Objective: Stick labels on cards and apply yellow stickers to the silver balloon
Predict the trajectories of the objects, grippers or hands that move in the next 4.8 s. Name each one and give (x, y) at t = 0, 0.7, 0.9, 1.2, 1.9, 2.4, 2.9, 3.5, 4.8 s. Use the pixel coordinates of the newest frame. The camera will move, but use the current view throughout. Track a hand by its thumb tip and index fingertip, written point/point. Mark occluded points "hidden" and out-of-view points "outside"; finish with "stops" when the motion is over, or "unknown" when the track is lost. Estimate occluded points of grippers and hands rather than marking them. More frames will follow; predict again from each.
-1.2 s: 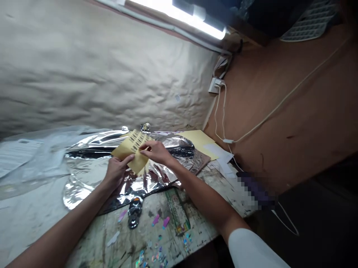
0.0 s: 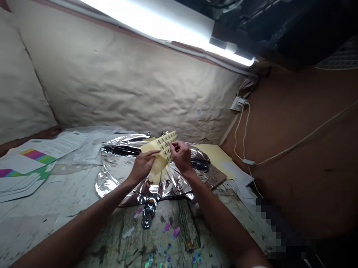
yellow sticker sheet: (160, 151) (157, 153) (158, 152) (163, 139) (154, 154) (154, 154) (155, 154) (141, 143) (149, 140)
silver foil balloon: (150, 177) (150, 177) (150, 177) (150, 177) (150, 177) (150, 177) (150, 177) (146, 177) (154, 156)
left hand: (156, 156)/(157, 147) (156, 159)/(161, 159) (157, 160)/(163, 159) (152, 154)/(157, 146) (146, 159)/(149, 154) (147, 159)/(149, 154) (147, 160)/(149, 154) (139, 142)/(140, 136) (134, 173)/(137, 155)
right hand: (172, 145)/(170, 146) (162, 155)/(159, 154) (164, 156)/(163, 157) (163, 174)/(163, 175) (154, 191)/(154, 191) (155, 192)/(154, 191) (157, 194)/(156, 188) (158, 195)/(156, 196) (174, 138)/(173, 140)

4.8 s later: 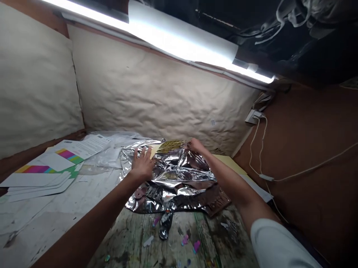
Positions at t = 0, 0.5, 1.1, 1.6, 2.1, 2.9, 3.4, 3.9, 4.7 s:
yellow sticker sheet: (167, 147) (169, 135) (164, 147) (171, 156) (175, 164) (170, 167) (170, 167) (164, 163) (151, 155)
silver foil balloon: (172, 164) (178, 162) (194, 158) stops
left hand: (152, 179)/(154, 162) (156, 144)/(154, 134) (154, 143)/(152, 125) (168, 152)/(161, 126) (175, 162)/(177, 150) (176, 155)/(174, 153) (177, 155)/(176, 152) (171, 148)/(169, 147) (156, 141)/(153, 140)

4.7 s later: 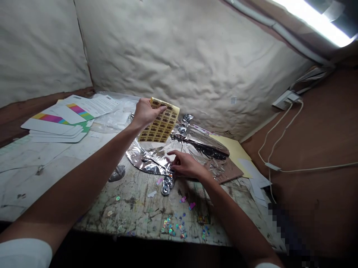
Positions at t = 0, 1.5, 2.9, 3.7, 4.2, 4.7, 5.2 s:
yellow sticker sheet: (160, 122) (143, 127) (159, 125) (157, 138) (152, 130) (154, 132) (150, 129)
silver foil balloon: (172, 155) (181, 142) (182, 125) stops
left hand: (168, 108)/(164, 107) (163, 135)/(176, 121) (151, 126)/(151, 121) (158, 134)/(158, 130) (149, 124)/(147, 123) (151, 124)/(148, 125) (146, 121)/(142, 123)
right hand: (172, 168)/(166, 156) (193, 134)/(191, 135) (181, 123)/(179, 116) (167, 131)/(164, 131) (178, 161)/(180, 163) (176, 166)/(178, 169) (178, 165)/(178, 159)

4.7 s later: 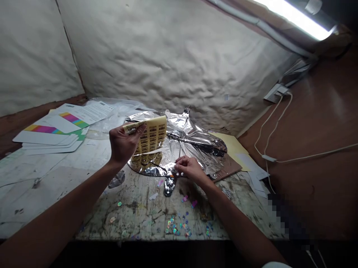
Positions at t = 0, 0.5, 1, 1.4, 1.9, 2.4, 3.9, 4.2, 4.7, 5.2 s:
yellow sticker sheet: (150, 135) (146, 132) (144, 131) (161, 144) (155, 146) (156, 146) (147, 137) (144, 125) (148, 140) (164, 145)
left hand: (146, 128)/(143, 128) (142, 125)/(138, 126) (139, 122)/(137, 124) (158, 150)/(161, 147) (164, 164)/(163, 160) (163, 163)/(163, 160) (153, 140)/(152, 140) (142, 129)/(142, 126) (163, 157)/(168, 153) (172, 162)/(175, 159)
right hand: (175, 167)/(177, 169) (177, 165)/(177, 159) (178, 173)/(172, 165) (174, 168)/(172, 168) (176, 168)/(174, 169) (178, 167)/(178, 170) (178, 178)/(173, 177) (178, 165)/(180, 167) (174, 166)/(177, 166) (174, 165)/(179, 164)

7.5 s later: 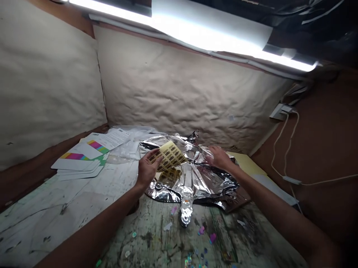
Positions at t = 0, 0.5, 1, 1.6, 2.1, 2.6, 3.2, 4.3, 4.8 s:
yellow sticker sheet: (168, 156) (178, 167) (175, 170) (176, 165) (179, 165) (181, 165) (180, 164) (177, 173) (176, 171)
silver foil balloon: (187, 180) (187, 180) (187, 180) (187, 180) (187, 180) (187, 180) (187, 180) (194, 180) (194, 176)
left hand: (163, 156)/(158, 148) (175, 169)/(175, 167) (174, 171)/(175, 168) (170, 165)/(169, 162) (174, 170)/(175, 167) (175, 171)/(176, 168) (174, 170)/(175, 167) (188, 190)/(189, 186) (184, 187)/(186, 187)
right hand: (206, 156)/(206, 150) (186, 163)/(184, 157) (185, 166)/(181, 167) (193, 185)/(194, 184) (190, 192)/(190, 192) (189, 192)/(188, 192) (195, 191)/(192, 186) (192, 189)/(193, 190) (196, 182)/(194, 184)

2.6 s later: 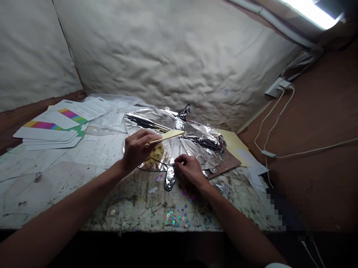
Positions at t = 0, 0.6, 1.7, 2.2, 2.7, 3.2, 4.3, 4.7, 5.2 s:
yellow sticker sheet: (166, 136) (166, 135) (164, 145) (162, 143) (156, 124) (146, 122) (159, 143) (161, 144) (159, 149)
silver foil balloon: (173, 152) (173, 152) (181, 151) (181, 148) (179, 144) hidden (180, 123) stops
left hand: (160, 142)/(161, 139) (159, 141)/(160, 138) (174, 160)/(175, 157) (170, 158)/(172, 159) (166, 153)/(160, 128) (166, 154)/(157, 127) (151, 132)/(153, 134) (155, 140)/(154, 145) (155, 139)/(156, 143)
right hand: (175, 163)/(175, 163) (181, 162)/(179, 158) (178, 160)/(179, 161) (183, 154)/(180, 156) (184, 136)/(182, 137) unknown

